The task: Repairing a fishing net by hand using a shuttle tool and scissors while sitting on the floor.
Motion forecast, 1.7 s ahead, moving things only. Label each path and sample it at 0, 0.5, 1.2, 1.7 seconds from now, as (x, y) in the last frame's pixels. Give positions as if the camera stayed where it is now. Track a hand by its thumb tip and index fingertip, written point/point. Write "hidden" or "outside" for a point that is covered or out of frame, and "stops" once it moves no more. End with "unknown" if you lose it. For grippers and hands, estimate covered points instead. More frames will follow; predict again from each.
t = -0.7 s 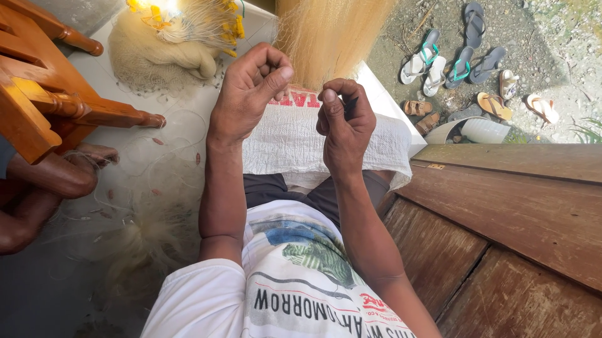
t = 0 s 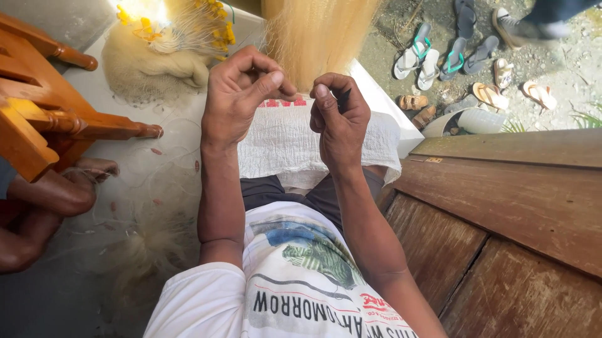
golden fishing net: (315, 39) (318, 37) (308, 35) (307, 26)
thin dark netting shuttle: (339, 98) (344, 94) (316, 131) (291, 80)
left hand: (281, 79)/(279, 74) (280, 69)/(277, 63) (266, 64)/(263, 58) (266, 68)/(263, 61)
right hand: (320, 91)/(320, 84) (320, 87)/(322, 79) (317, 112)/(302, 91) (306, 87)/(290, 75)

